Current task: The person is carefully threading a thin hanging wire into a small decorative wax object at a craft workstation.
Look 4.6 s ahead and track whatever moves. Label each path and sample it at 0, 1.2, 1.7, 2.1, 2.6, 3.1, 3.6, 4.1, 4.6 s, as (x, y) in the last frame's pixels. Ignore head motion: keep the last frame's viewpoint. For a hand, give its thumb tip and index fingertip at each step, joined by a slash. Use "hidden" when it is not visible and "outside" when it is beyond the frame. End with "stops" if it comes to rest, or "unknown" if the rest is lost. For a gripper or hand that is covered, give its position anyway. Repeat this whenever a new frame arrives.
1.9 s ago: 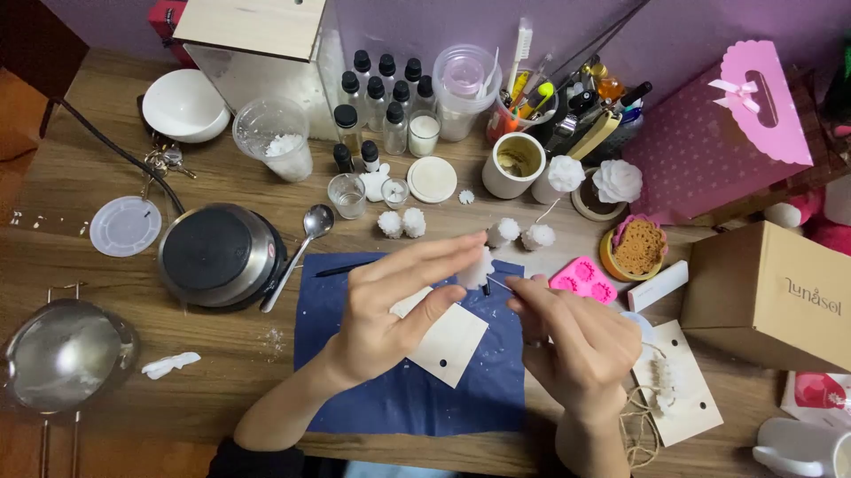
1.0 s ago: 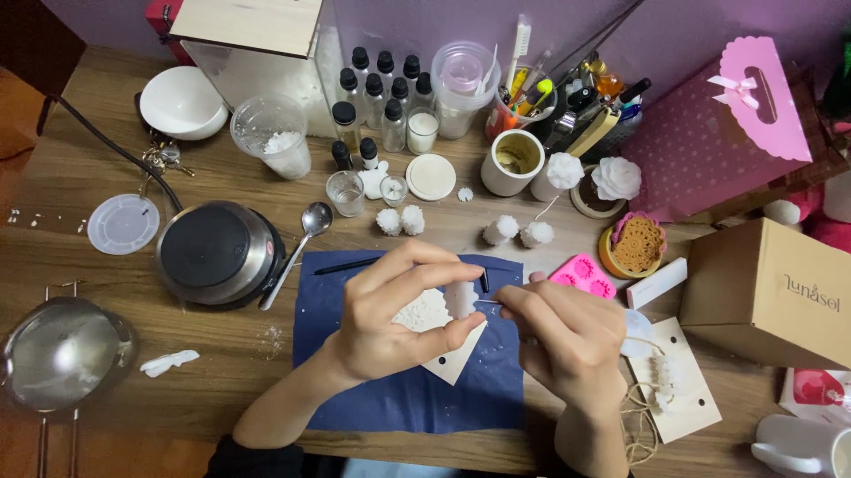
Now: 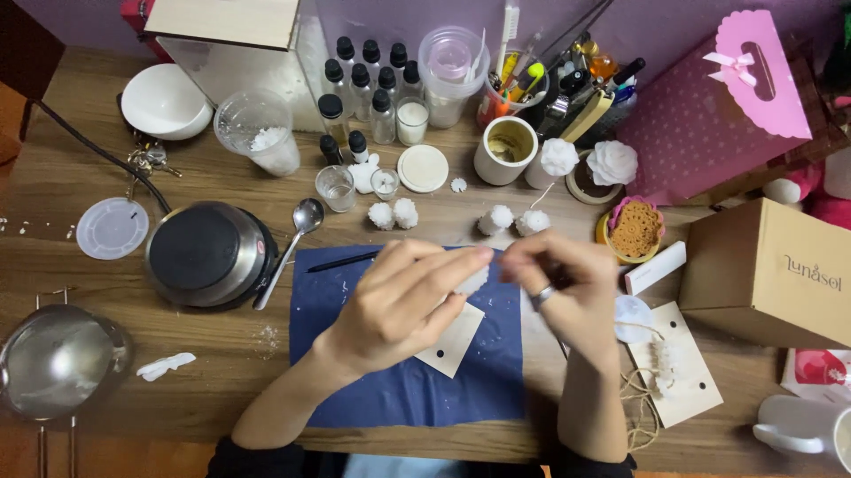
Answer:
small white wax flower: (472, 279) (472, 280) (458, 264) (442, 251) (401, 237) (418, 250) (427, 254) (427, 262) hidden
thin metal needle tool: hidden (511, 256) (666, 255) (721, 267) (525, 257) (491, 287) (496, 290) stops
left hand: (466, 278)/(479, 254) (470, 285)/(475, 277) (476, 277)/(482, 243) (441, 261)/(468, 222) (409, 251)/(425, 198) (466, 271)/(432, 194) (475, 275)/(446, 217) (474, 279)/(445, 216) (475, 282)/(450, 224)
right hand: (509, 254)/(505, 268) (528, 252)/(502, 256) (700, 258)/(636, 245) (702, 359)/(624, 319) (525, 262)/(507, 246) (497, 284)/(491, 280) (499, 290)/(497, 284) (525, 291)/(502, 286) (543, 293)/(500, 293)

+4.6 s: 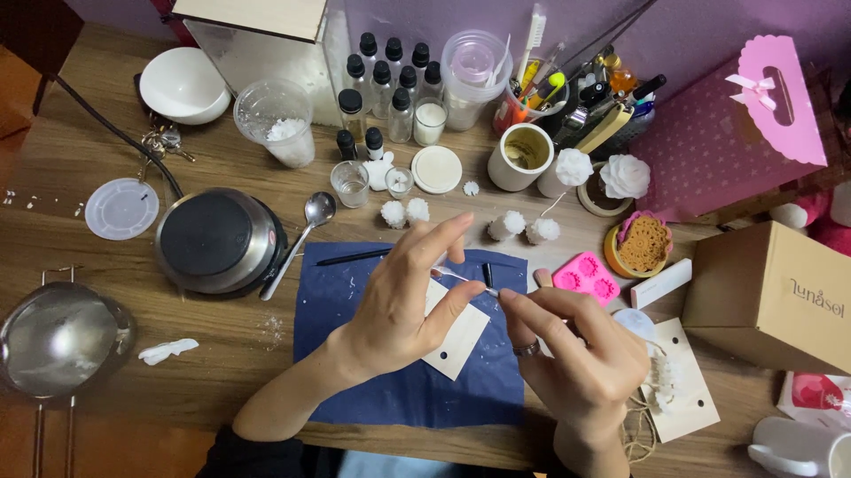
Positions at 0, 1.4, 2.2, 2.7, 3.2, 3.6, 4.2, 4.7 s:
thin metal needle tool: (505, 296) (496, 326) (512, 311) (517, 309) (518, 311) (514, 305) (532, 316) (510, 309)
left hand: (481, 283)/(463, 223) (469, 333)/(492, 260) (476, 311)/(479, 227) (485, 310)/(485, 234) (485, 310)/(474, 235) (483, 304)/(469, 227) (472, 304)/(460, 317) (458, 286)/(491, 283)
right hand: (549, 298)/(507, 296) (494, 318)/(497, 327) (523, 300)/(509, 306) (525, 293)/(512, 306) (530, 289)/(511, 309) (536, 283)/(508, 300) (534, 311)/(534, 311) (571, 287)/(583, 284)

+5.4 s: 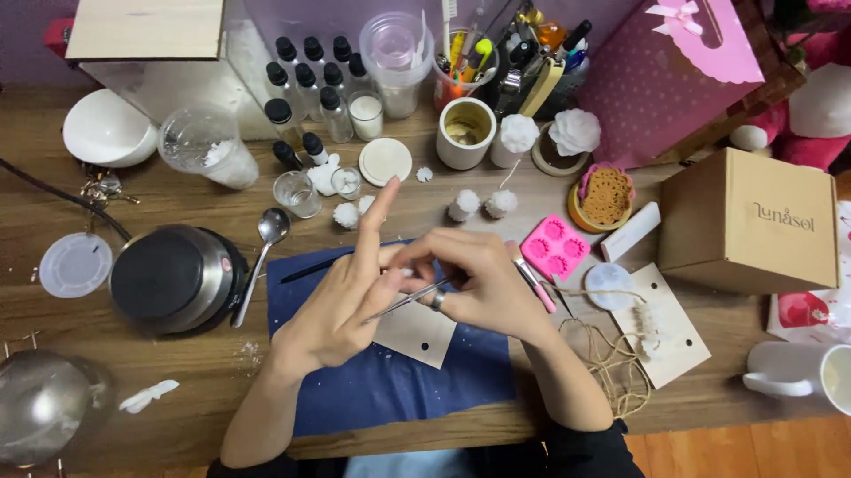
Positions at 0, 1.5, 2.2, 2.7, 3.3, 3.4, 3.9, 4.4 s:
small white wax flower: hidden hidden hidden hidden (367, 196) (362, 195) (362, 233) (315, 250)
thin metal needle tool: (425, 291) (530, 192) (520, 186) (538, 174) (508, 200) (519, 203) (589, 223) hidden
left hand: (402, 267)/(394, 180) (409, 242)/(388, 266) (397, 237)/(393, 248) (356, 214)/(359, 186) (374, 208)/(357, 187) (370, 204)/(356, 188) (388, 239)/(394, 220) (304, 210)/(343, 256)
right hand: (401, 289)/(396, 272) (510, 204)/(523, 168) (508, 207)/(510, 186) (522, 190)/(530, 162) (502, 208)/(508, 204) (506, 206)/(516, 202) (621, 294)/(590, 241) (475, 271)/(455, 270)

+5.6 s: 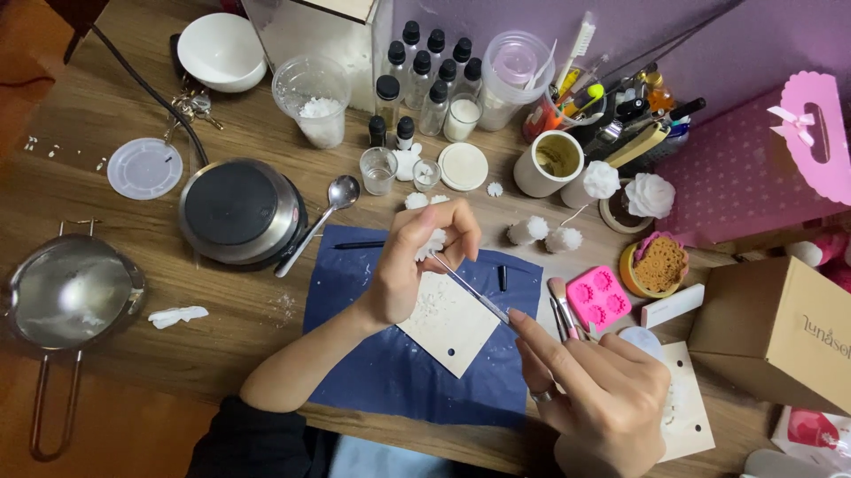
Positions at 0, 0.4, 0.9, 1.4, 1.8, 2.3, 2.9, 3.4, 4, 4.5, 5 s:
small white wax flower: (429, 243) (436, 247) hidden hidden hidden (425, 255) (435, 262) (440, 264) (414, 282) (400, 293) (408, 287)
thin metal needle tool: (505, 319) (505, 322) (498, 321) (487, 325) (504, 321) (512, 311) (511, 309) (511, 312) (513, 321) (489, 317) (489, 334)
left hand: (436, 211)/(467, 260) (438, 223)/(471, 270) (426, 234)/(468, 272) (421, 241)/(466, 262) (431, 244)/(475, 257) (387, 273)/(490, 242) (389, 304)/(503, 227) (394, 298)/(504, 187) (408, 376)/(533, 245) (359, 185)/(488, 135) (396, 349)/(531, 227)
right hand: (532, 333)/(518, 313) (537, 347)/(516, 316) (538, 355)/(508, 313) (529, 358)/(494, 310) (511, 345)/(499, 301) (540, 324)/(525, 307) (529, 320)/(515, 308) (524, 321)/(524, 305) (531, 332)/(521, 349) (496, 312)/(510, 326) (492, 332)/(510, 339)

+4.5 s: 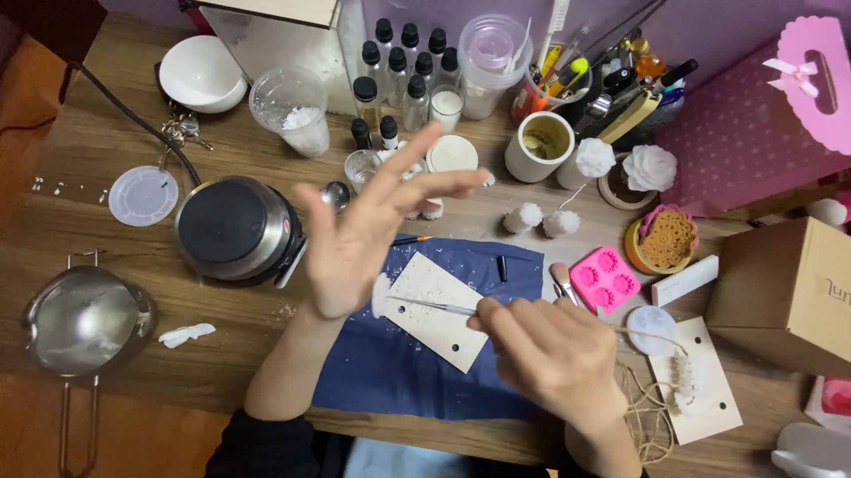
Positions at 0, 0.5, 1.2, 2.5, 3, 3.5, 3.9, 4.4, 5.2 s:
small white wax flower: (380, 296) (385, 290) (392, 281) (396, 281) (394, 287) (392, 292) (400, 287) (394, 284) (383, 280)
thin metal needle tool: (472, 312) (474, 329) (480, 299) (480, 309) (488, 316) (480, 299) (485, 309) (485, 313) (468, 303)
left hand: (302, 197)/(439, 129) (354, 357)/(492, 219) (342, 171)/(459, 150) (359, 190)/(487, 181) (414, 382)/(535, 270) (275, 249)/(398, 164) (386, 185)/(500, 182) (415, 362)/(527, 269) (361, 164)/(480, 167)
right hand: (477, 307)/(495, 320) (475, 328)/(497, 332) (483, 301)/(494, 294) (476, 312)/(491, 304) (492, 318)/(508, 326) (482, 300)/(492, 301) (483, 310)/(498, 305) (493, 314)/(511, 330) (466, 308)/(476, 290)

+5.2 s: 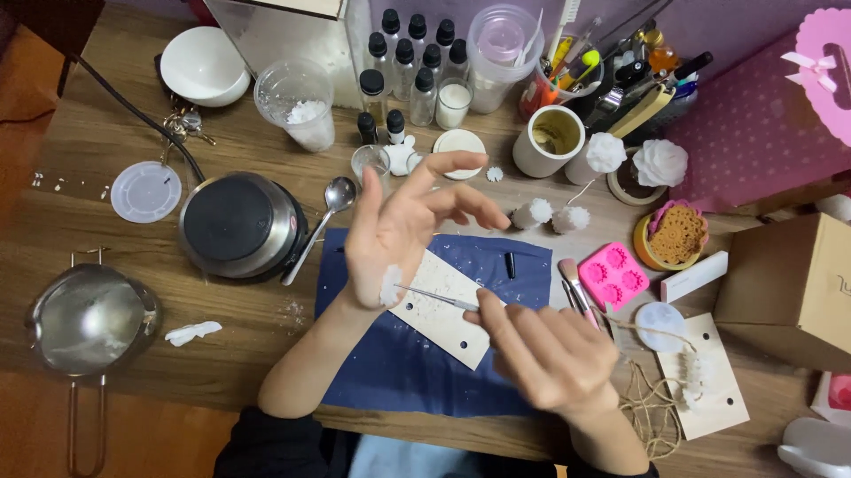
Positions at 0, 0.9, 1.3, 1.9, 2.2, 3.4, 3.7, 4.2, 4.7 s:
small white wax flower: (390, 285) (408, 321) (399, 281) hidden hidden hidden hidden (414, 285) hidden
thin metal needle tool: (476, 308) (473, 309) (484, 297) (488, 318) (480, 319) (501, 324) (500, 314) (500, 296) (497, 319)
left hand: (367, 167)/(489, 170) (396, 409)/(502, 260) (385, 170)/(481, 164) (406, 310)/(511, 208) (427, 435)/(544, 279) (428, 397)/(538, 277) outside/(579, 371) (402, 188)/(483, 166) (432, 300)/(516, 237)
right hand: (473, 313)/(484, 295) (480, 310)/(482, 318) (481, 297)/(493, 281) (484, 321)/(505, 317) (486, 320)/(509, 338) (502, 335)/(509, 323) (533, 319)/(534, 322) (497, 298)/(503, 280) (495, 321)/(510, 325)

